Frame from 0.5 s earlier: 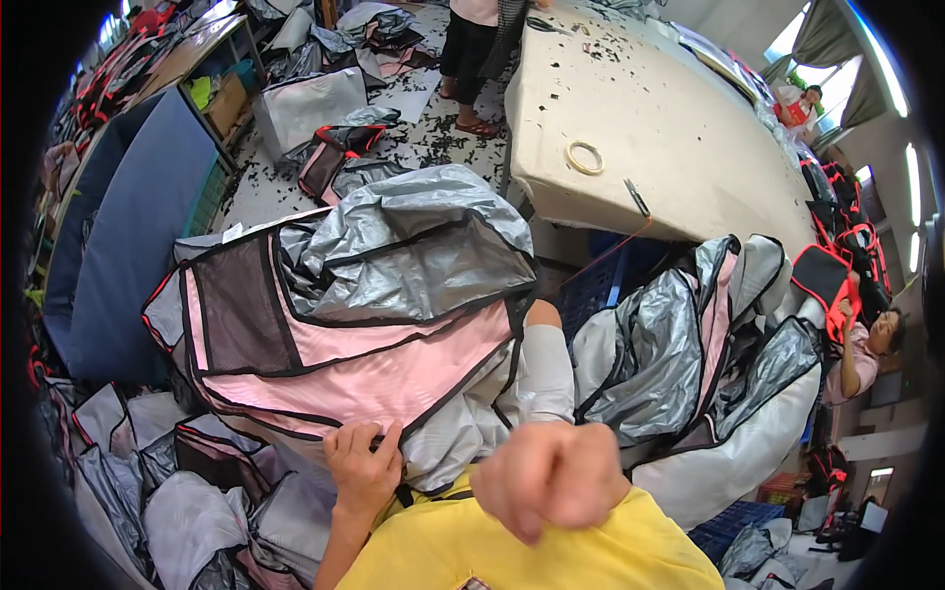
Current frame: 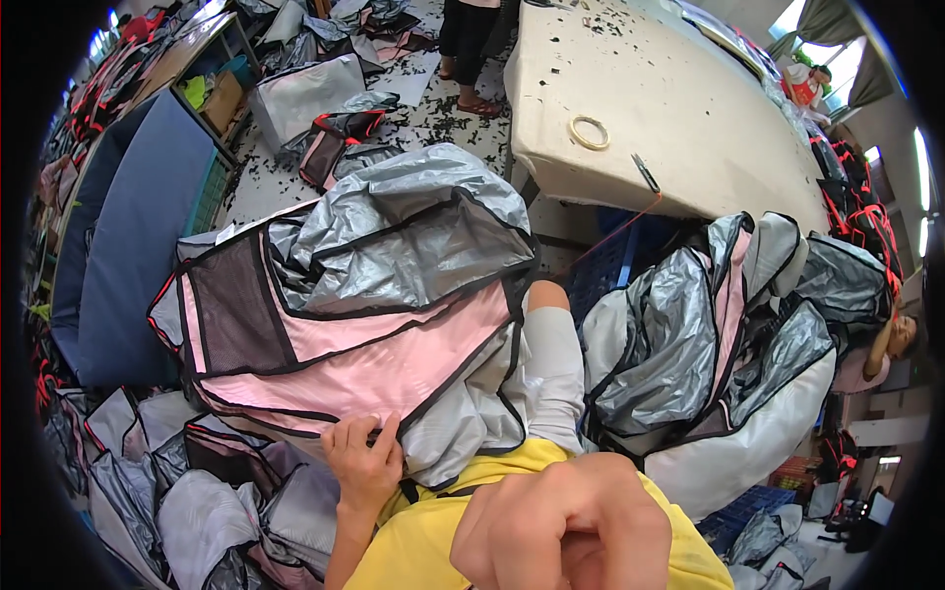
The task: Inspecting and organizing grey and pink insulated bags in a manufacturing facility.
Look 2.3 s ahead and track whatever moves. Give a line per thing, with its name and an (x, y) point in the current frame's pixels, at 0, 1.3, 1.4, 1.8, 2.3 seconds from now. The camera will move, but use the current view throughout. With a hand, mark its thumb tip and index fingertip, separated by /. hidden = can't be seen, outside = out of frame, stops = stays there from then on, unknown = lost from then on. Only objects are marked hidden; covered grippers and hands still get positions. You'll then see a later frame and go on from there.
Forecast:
black thread snips with orange cord: (645, 173) (653, 154) (663, 164) (557, 252) hidden
pink and grey insulated bag with mesh panels: (362, 302) (376, 291) stops
right hand: outside (656, 168)/(646, 170) (668, 170)/(647, 165) (568, 248)/(566, 237) (543, 267)/(560, 259)

